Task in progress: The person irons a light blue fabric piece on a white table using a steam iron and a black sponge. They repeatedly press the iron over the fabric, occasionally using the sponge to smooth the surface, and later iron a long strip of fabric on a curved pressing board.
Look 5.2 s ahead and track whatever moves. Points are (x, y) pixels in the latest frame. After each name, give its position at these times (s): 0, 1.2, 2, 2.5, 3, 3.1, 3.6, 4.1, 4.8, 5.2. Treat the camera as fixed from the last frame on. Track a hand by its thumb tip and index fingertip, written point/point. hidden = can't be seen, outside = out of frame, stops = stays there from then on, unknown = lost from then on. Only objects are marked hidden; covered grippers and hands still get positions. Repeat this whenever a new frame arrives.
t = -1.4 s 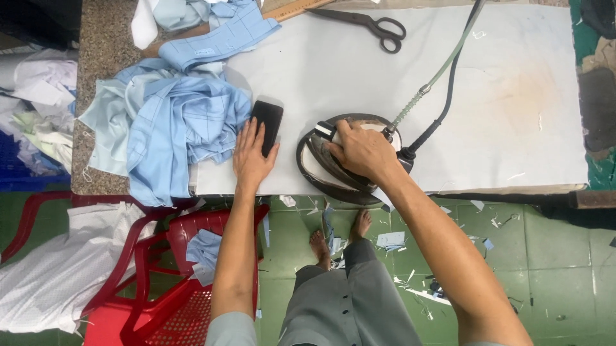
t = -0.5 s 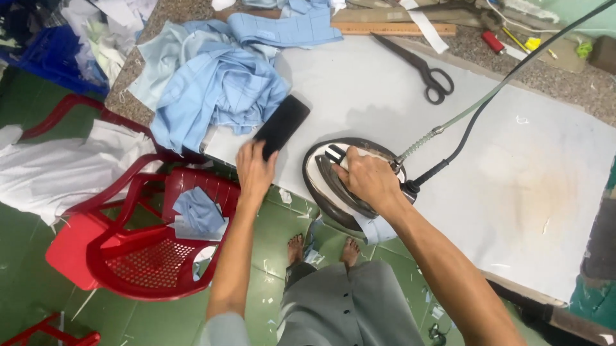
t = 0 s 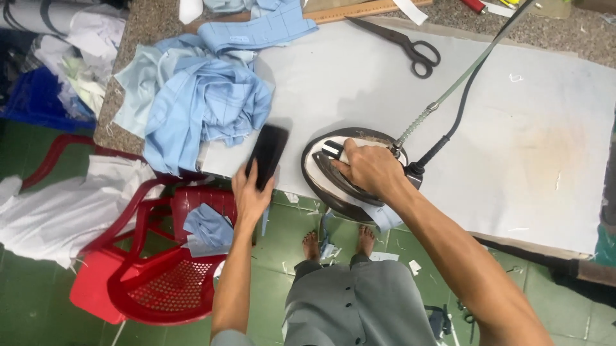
steam iron: (364, 174) (377, 173) (474, 149) stops
flat black phone-like slab: (267, 156) (296, 169) (372, 155) (366, 154) (269, 139) (262, 140) stops
light blue fabric strip: (385, 217) (385, 217) (385, 217) (376, 202) (396, 193) (397, 184) (324, 173) (327, 202) (353, 186) (377, 185)
left hand: (272, 179)/(255, 160) (302, 191)/(288, 166) (368, 168)/(374, 153) (369, 178)/(371, 152) (278, 156)/(275, 133) (271, 155)/(272, 133) (321, 199)/(329, 185) (321, 220)/(318, 222) (335, 198)/(341, 191) (361, 203)/(364, 169)
right hand: (334, 165)/(353, 157) (345, 175)/(358, 165) (465, 135)/(489, 122) (383, 203)/(408, 194) (399, 218)/(399, 214) (394, 205)/(397, 190) (370, 198)/(391, 164) (359, 196)/(361, 178) (363, 195)/(350, 198) (373, 195)/(354, 209)

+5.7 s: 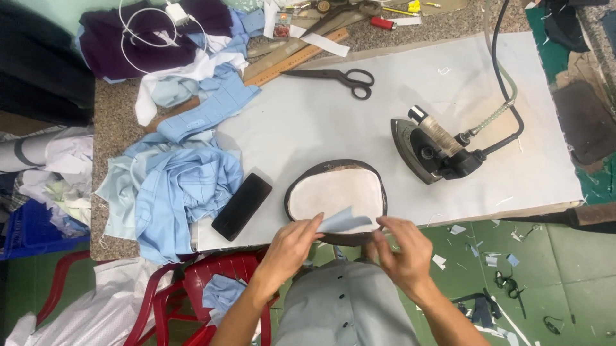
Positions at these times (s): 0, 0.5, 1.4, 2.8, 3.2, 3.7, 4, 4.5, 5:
light blue fabric strip: (344, 223) (342, 242) (317, 227) (333, 251) (331, 237) (358, 223) (357, 226) (364, 217) (364, 223)
left hand: (319, 236)/(322, 216) (342, 245)/(338, 238) (295, 241)/(298, 237) (325, 249)/(324, 252) (320, 229)/(335, 228) (351, 216)/(352, 215) (344, 214)/(349, 216) (345, 211)/(348, 210) (344, 212)/(353, 212)
right hand: (377, 232)/(380, 222) (356, 234)/(347, 237) (374, 205)/(382, 218) (338, 249)/(342, 243) (358, 231)/(354, 225) (364, 214)/(359, 216) (365, 216)/(358, 215) (373, 211)/(366, 212) (373, 216)/(361, 213)

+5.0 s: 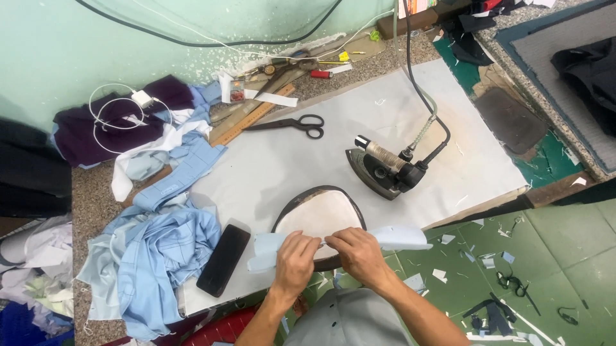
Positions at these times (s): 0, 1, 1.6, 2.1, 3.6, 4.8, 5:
steam iron: (382, 169) (382, 169) (382, 169) (382, 169) (383, 167) (389, 191) (389, 191)
light blue fabric strip: (325, 246) (334, 248) (398, 246) (394, 246) (246, 202) (293, 211) (292, 211)
left hand: (313, 241)/(320, 240) (319, 243)/(322, 247) (319, 244)/(318, 244) (323, 246)/(322, 246) (247, 208)/(256, 201) (325, 250)/(299, 212) (327, 249)/(292, 213)
right hand: (339, 239)/(327, 239) (337, 244)/(328, 242) (338, 245)/(336, 242) (330, 248)/(329, 245) (406, 174)/(402, 162) (375, 185)/(386, 171) (370, 182)/(380, 172)

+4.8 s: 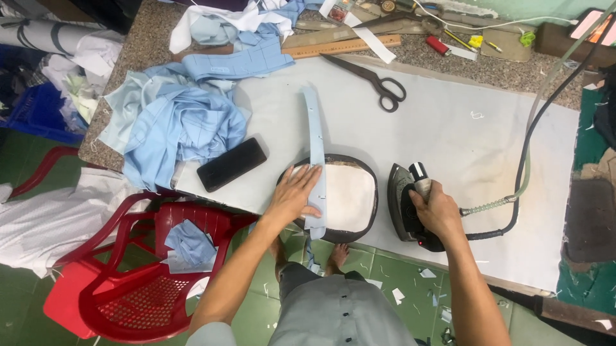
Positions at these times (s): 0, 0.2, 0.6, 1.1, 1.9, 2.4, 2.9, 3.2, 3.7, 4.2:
steam iron: (418, 208) (418, 208) (377, 196) (318, 157) (313, 211) (312, 212) (310, 190) (306, 168) (312, 163) (311, 201)
light blue fabric strip: (316, 163) (315, 163) (318, 163) (316, 173) (320, 145) stops
left hand: (322, 218)/(322, 169) (325, 218)/(315, 165) (320, 221)/(311, 163) (315, 223)/(296, 170) (304, 222)/(282, 177) (299, 221)/(277, 178) (304, 224)/(275, 180) (305, 223)/(273, 178) (304, 224)/(272, 179) (291, 210)/(276, 183)
right hand: (410, 193)/(430, 188) (409, 188)/(425, 185) (374, 192)/(391, 169) (313, 134)/(332, 137) (320, 180)/(339, 187) (319, 183)/(341, 176) (316, 180)/(336, 188) (315, 156)/(335, 163) (319, 135)/(341, 146) (319, 171)/(339, 179)

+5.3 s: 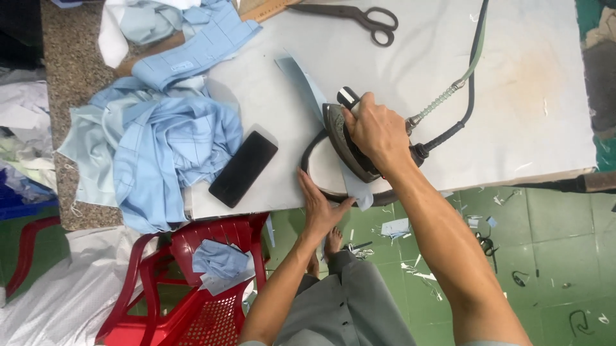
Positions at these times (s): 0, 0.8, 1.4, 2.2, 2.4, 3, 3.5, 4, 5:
steam iron: (361, 140) (367, 163) (356, 139) (372, 172) (378, 184) (369, 161) (362, 147) (365, 171) (361, 156)
flat black phone-like slab: (243, 169) (248, 162) (281, 124) (266, 161) (268, 164) (275, 143) stops
left hand: (354, 202)/(301, 170) (275, 177)/(252, 146) (295, 132)/(278, 102) (284, 167)/(260, 147) (285, 169)/(262, 150) (293, 147)/(268, 127) stops
right hand: (345, 112)/(366, 115) (351, 141)/(368, 149) (351, 119)/(368, 128) (355, 142)/(374, 143) (358, 158)/(378, 160) (353, 134)/(373, 139) (349, 114)/(370, 121) (352, 143)/(375, 146) (352, 125)/(373, 132)

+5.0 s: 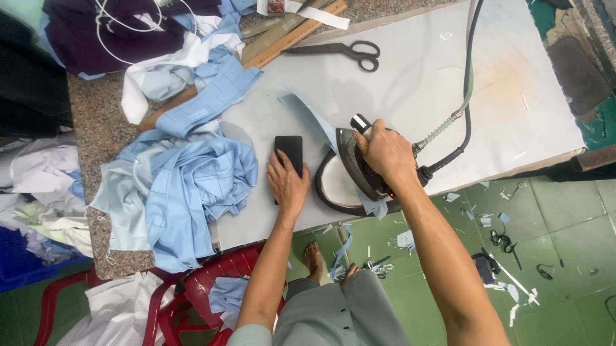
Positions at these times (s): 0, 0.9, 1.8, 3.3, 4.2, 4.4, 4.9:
steam iron: (371, 161) (375, 168) (444, 123) (437, 112) stops
flat black phone-like slab: (288, 165) (290, 169) (369, 168) (359, 162) (363, 167) (361, 165) (355, 151)
light blue fabric strip: (328, 136) (328, 136) (328, 136) (318, 129) (319, 137) (321, 135) (319, 122)
left hand: (304, 166)/(280, 151) (308, 171)/(281, 156) (386, 164)/(367, 152) (377, 157)/(357, 137) (380, 168)/(361, 149) (380, 163)/(360, 145) (371, 143)/(350, 129)
right hand: (357, 136)/(376, 140) (359, 148)/(379, 146) (432, 105)/(446, 98) (373, 219)/(371, 224) (368, 221)/(366, 228) (371, 213)/(369, 220) (375, 210)/(376, 216)

